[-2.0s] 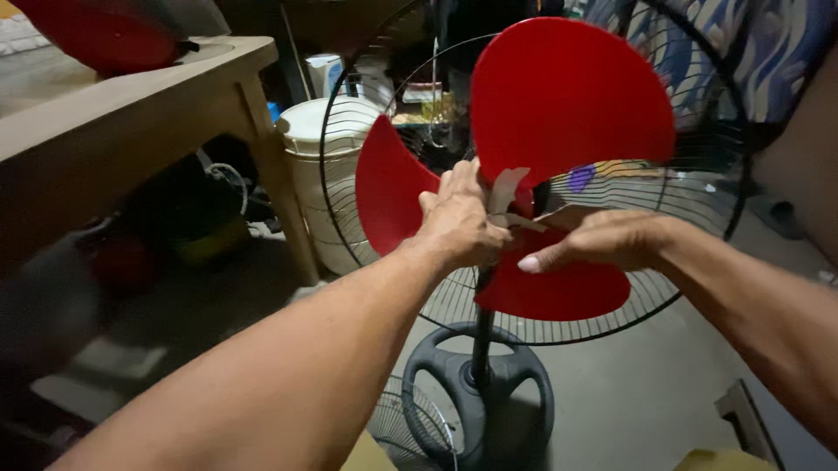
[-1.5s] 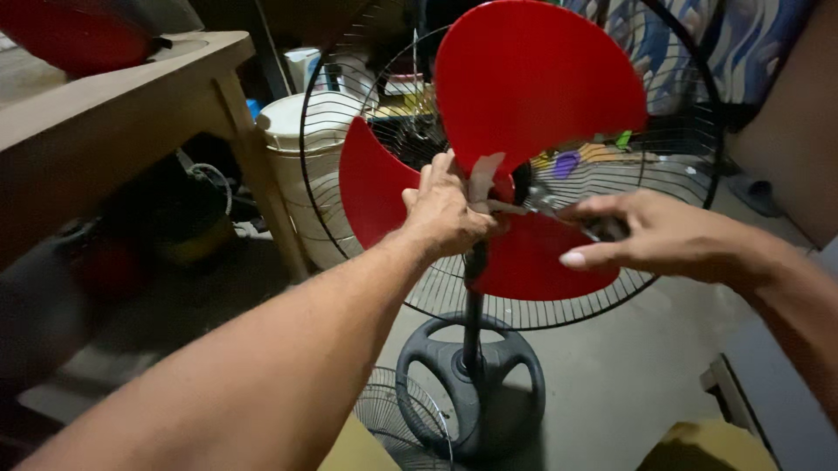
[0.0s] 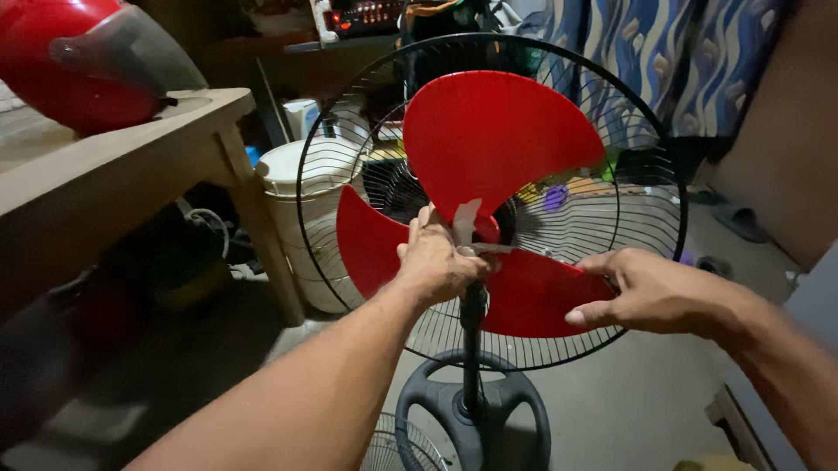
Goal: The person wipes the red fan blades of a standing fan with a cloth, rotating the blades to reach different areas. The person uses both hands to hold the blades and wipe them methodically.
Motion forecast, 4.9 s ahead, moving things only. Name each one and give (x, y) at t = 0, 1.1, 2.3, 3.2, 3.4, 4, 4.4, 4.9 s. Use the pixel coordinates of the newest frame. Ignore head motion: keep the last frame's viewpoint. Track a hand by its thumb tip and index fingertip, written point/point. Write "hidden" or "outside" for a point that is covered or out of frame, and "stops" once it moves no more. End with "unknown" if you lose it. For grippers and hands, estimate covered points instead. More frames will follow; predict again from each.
red three-blade fan propeller: (469, 242) (455, 236) (463, 239) (471, 242) (470, 247) (465, 239) (463, 225) (466, 227)
crumpled gray-blue cloth: hidden (567, 294) (572, 311) (634, 305) (635, 298) (558, 313) (579, 229) (504, 158)
left hand: (483, 264)/(451, 204) (491, 239)/(444, 232) (468, 226)/(480, 269) (512, 239)/(441, 216) (485, 225)/(438, 234) (440, 204)/(433, 266) (496, 213)/(432, 192) (492, 234)/(470, 180)
right hand: (557, 325)/(563, 283) (588, 279)/(571, 268) (558, 333)/(546, 319) (563, 307)/(562, 277) (564, 297)/(574, 265) (572, 293)/(557, 301) (562, 241)/(571, 228) (514, 199)/(500, 160)

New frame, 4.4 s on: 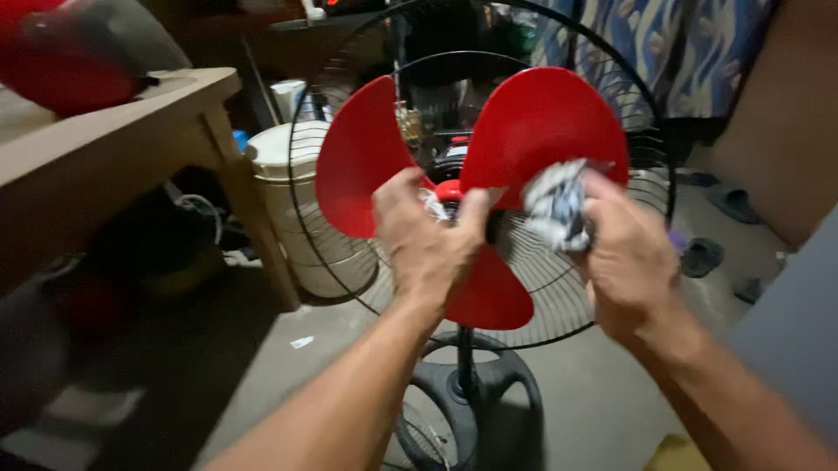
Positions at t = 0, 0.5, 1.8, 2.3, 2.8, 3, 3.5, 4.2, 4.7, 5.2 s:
crumpled gray-blue cloth: (560, 205) (486, 137) (470, 112) (462, 82) (463, 66) (458, 118) (498, 59) (508, 102) (522, 62) (501, 124)
left hand: (479, 193)/(415, 174) (478, 216)/(455, 162) (479, 243)/(453, 193) (481, 233)/(450, 186) (489, 232)/(450, 187) (480, 239)/(449, 184) (492, 212)/(447, 186) (494, 209)/(443, 184) (498, 221)/(444, 186) (477, 207)/(475, 196)
right hand: (543, 219)/(552, 205) (497, 179)/(482, 139) (494, 169)/(471, 135) (472, 102)/(456, 101) (483, 98)/(458, 75) (476, 150)/(454, 137) (517, 109)/(496, 83) (524, 149)/(507, 118) (535, 120)/(525, 77) (510, 161)/(525, 112)

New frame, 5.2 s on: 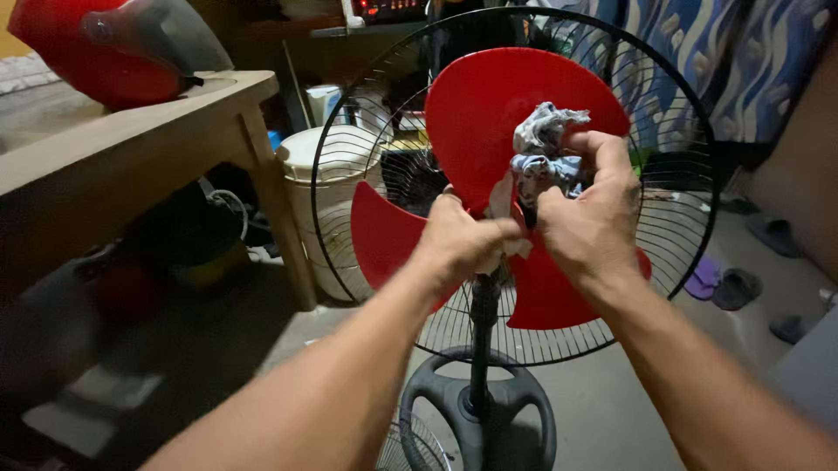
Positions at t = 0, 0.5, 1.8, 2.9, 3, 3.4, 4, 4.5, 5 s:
crumpled gray-blue cloth: (549, 153) (535, 182) (465, 151) (465, 126) (472, 155) (485, 90) (488, 206) (520, 172) (553, 115)
left hand: (517, 233)/(514, 222) (498, 175)/(464, 187) (433, 180)/(460, 137) (449, 152)/(456, 131) (453, 185)/(454, 158) (474, 112)/(487, 89) (476, 209)/(494, 196) (477, 202)/(513, 146) (530, 124)/(549, 96)
right hand: (555, 190)/(574, 142) (547, 218)/(569, 158) (456, 237)/(520, 217) (460, 256)/(511, 224) (458, 257)/(517, 220) (463, 251)/(519, 228) (497, 257)/(516, 229) (469, 257)/(506, 233) (464, 262)/(506, 229)

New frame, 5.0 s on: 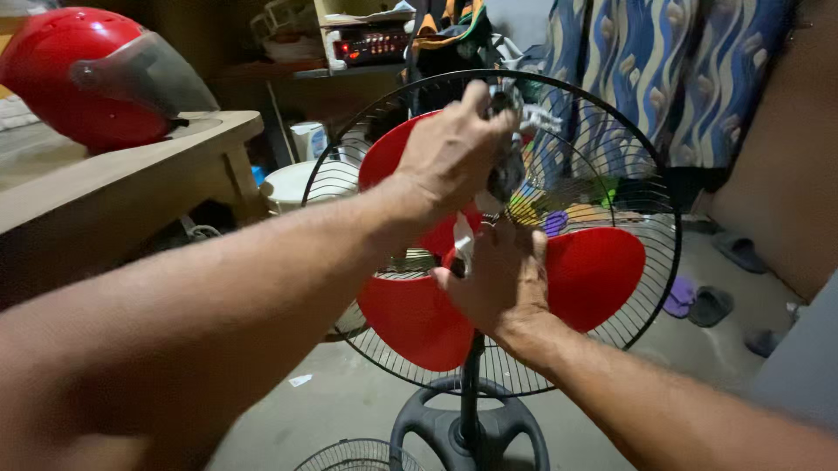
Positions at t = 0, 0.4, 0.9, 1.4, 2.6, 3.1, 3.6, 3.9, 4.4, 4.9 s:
crumpled gray-blue cloth: (513, 133) (530, 148) (505, 170) (475, 211) (438, 242) (423, 213) (447, 237) (446, 240) (397, 181) (443, 225)
left hand: (493, 142)/(508, 116) (498, 157)/(513, 132) (477, 203)/(507, 131) (457, 241)/(470, 194) (427, 276)/(418, 222) (405, 225)/(413, 235) (441, 245)/(437, 253) (433, 250)/(435, 261) (378, 191)/(380, 203) (421, 224)/(422, 233)
right hand: (436, 274)/(476, 241) (441, 280)/(463, 221) (441, 275)/(468, 237) (474, 264)/(486, 242) (451, 264)/(481, 239) (449, 279)/(488, 244) (457, 281)/(486, 236) (465, 280)/(489, 241) (431, 274)/(490, 249) (442, 274)/(487, 241)

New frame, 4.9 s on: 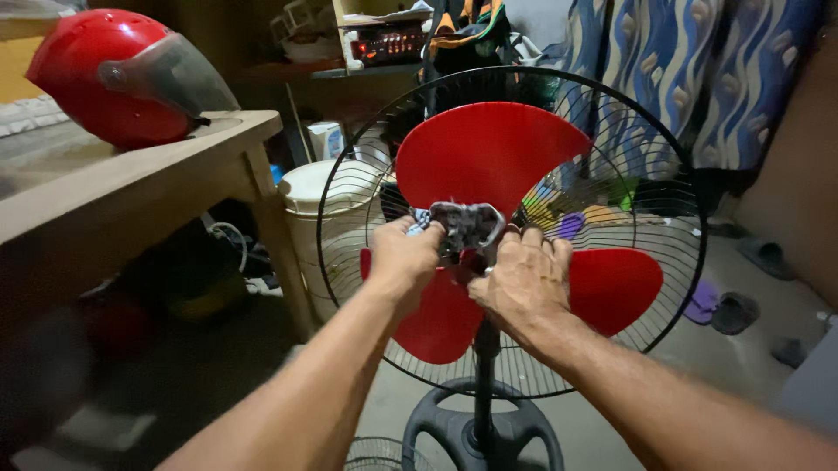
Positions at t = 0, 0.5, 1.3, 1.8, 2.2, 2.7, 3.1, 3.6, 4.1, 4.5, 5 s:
crumpled gray-blue cloth: (461, 228) (469, 254) (439, 204) (457, 220) (477, 242) (467, 166) (469, 187) (472, 213) (465, 185) (505, 220) (481, 195)
left hand: (439, 227)/(439, 235) (456, 260)/(437, 274) (430, 205)/(434, 191) (446, 230)/(449, 195) (496, 265)/(486, 251) (485, 179)/(488, 160) (479, 201)/(478, 183) (471, 232)/(467, 211) (451, 246)/(452, 173) (488, 241)/(480, 219) (460, 217)/(466, 189)
right hand: (459, 277)/(506, 245) (475, 286)/(511, 248) (481, 261)/(482, 231) (483, 295)/(540, 268) (493, 300)/(529, 267) (469, 261)/(530, 264) (487, 282)/(516, 274) (488, 276)/(509, 246) (485, 298)/(510, 260) (483, 289)/(513, 264) (479, 281)/(519, 256)

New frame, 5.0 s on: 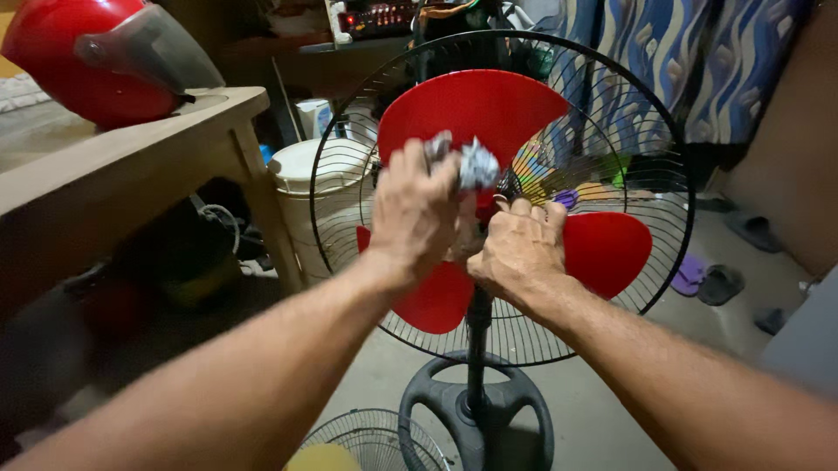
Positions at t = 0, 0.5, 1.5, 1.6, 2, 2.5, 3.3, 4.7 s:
red three-blade fan propeller: (471, 232) (473, 231) (475, 232) (479, 234) (477, 234) (474, 229) (494, 234) (489, 234)
crumpled gray-blue cloth: (465, 165) (430, 149) (516, 103) (518, 144) (530, 111) (513, 151) (556, 84) (493, 193)
left hand: (445, 188)/(449, 159) (411, 181)/(421, 156) (503, 126)/(506, 113) (499, 170)/(506, 150) (512, 134)/(518, 101) (501, 173)/(503, 160) (533, 101)/(525, 79) (483, 215)/(477, 190)
right hand: (465, 252)/(504, 228) (459, 257)/(500, 219) (448, 269)/(474, 218) (452, 265)/(470, 222) (448, 248)/(476, 208) (459, 246)/(476, 220) (473, 251)/(484, 236) (486, 259)/(506, 251)

